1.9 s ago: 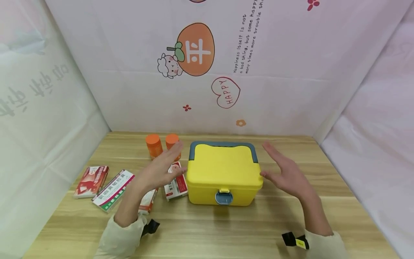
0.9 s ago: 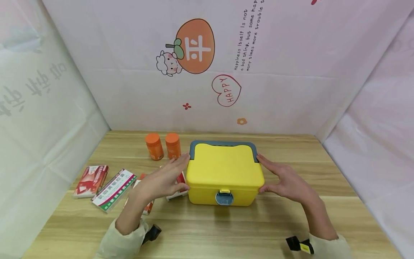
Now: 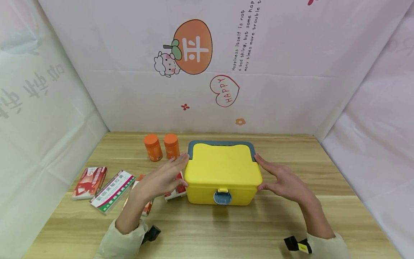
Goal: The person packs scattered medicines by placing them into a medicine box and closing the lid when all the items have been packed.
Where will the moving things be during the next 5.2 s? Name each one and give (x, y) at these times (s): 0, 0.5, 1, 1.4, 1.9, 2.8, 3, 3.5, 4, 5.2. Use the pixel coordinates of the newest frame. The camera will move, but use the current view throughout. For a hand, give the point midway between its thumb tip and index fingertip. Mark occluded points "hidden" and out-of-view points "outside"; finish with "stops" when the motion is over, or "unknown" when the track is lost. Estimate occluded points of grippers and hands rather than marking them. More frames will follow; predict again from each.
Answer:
yellow medicine box lid: (223, 164) (223, 163) (223, 162) (224, 161) (224, 160) (224, 158) (225, 158) (225, 156) (226, 153) (226, 148)
left hand: (192, 170) (191, 168) (192, 167) (193, 165) (193, 165) (195, 166) (195, 166) (195, 163) (193, 160) (194, 150)
right hand: (260, 172) (260, 171) (260, 172) (263, 172) (264, 171) (264, 168) (265, 168) (266, 166) (266, 159) (266, 150)

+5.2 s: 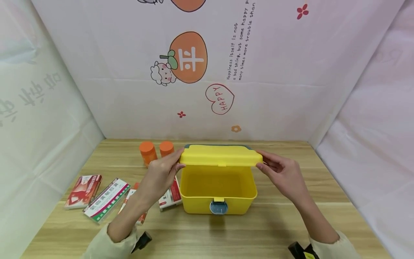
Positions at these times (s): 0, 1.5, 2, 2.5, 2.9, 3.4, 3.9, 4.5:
yellow medicine box lid: (221, 155) (221, 149) (220, 145) (221, 144) (220, 142) (220, 141) (220, 139) (220, 137)
left hand: (189, 158) (188, 147) (189, 143) (189, 141) (190, 138) (189, 135) (190, 130) (190, 125)
right hand: (260, 158) (260, 150) (260, 145) (260, 143) (260, 141) (259, 136) (258, 131) (257, 126)

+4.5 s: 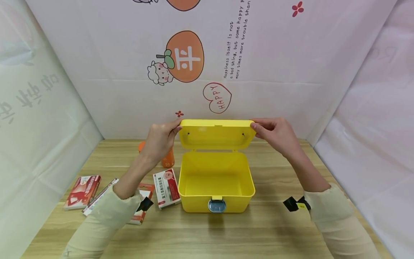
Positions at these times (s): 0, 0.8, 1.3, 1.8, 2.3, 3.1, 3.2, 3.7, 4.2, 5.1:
yellow medicine box lid: (217, 135) (217, 131) (216, 130) (217, 129) (216, 127) (216, 126) (216, 126) (215, 126) stops
left hand: (188, 124) (188, 117) (189, 115) (189, 111) (189, 110) (189, 107) (189, 106) (190, 106) (190, 108) (189, 113)
right hand: (254, 124) (253, 117) (251, 113) (250, 110) (248, 108) (246, 106) (246, 106) (244, 106) (243, 108) (242, 113)

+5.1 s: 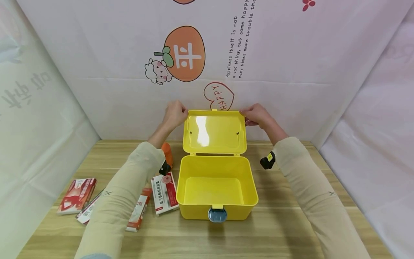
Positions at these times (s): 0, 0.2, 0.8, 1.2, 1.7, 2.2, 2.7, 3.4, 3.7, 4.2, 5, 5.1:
yellow medicine box lid: (215, 132) (215, 133) (214, 137) (214, 141) (214, 144) stops
left hand: (189, 114) (189, 116) (189, 123) (191, 130) (193, 136) (192, 130) (184, 132) (170, 141) (167, 142) (166, 147) (172, 151) (173, 151)
right hand: (244, 115) (244, 116) (241, 125) (240, 131) (240, 136) (243, 133) (244, 141) (246, 165) (249, 170) (250, 174) stops

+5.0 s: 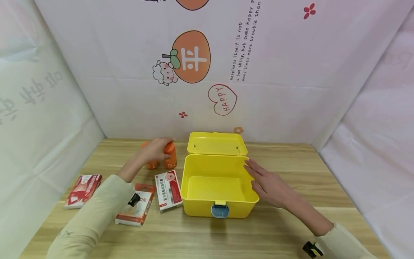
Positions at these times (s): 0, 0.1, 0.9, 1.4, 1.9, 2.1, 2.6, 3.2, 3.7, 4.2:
orange medicine bottle: (169, 155) (170, 154) (170, 155) (172, 151) (171, 147) (170, 147) (169, 146) (170, 145) (171, 143) (176, 145)
left hand: (176, 149) (177, 150) (176, 152) (177, 147) (175, 144) (175, 145) (173, 143) (172, 141) (174, 140) (179, 141)

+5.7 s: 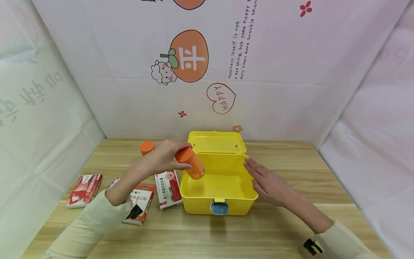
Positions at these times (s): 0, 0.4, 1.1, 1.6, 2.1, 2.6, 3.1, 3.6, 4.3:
orange medicine bottle: (191, 163) (192, 170) (194, 177) (196, 179) (197, 181) (198, 182) (199, 184) (195, 187) (195, 188)
left hand: (196, 159) (198, 165) (202, 172) (205, 175) (205, 179) (206, 181) (205, 185) (202, 189) (200, 193)

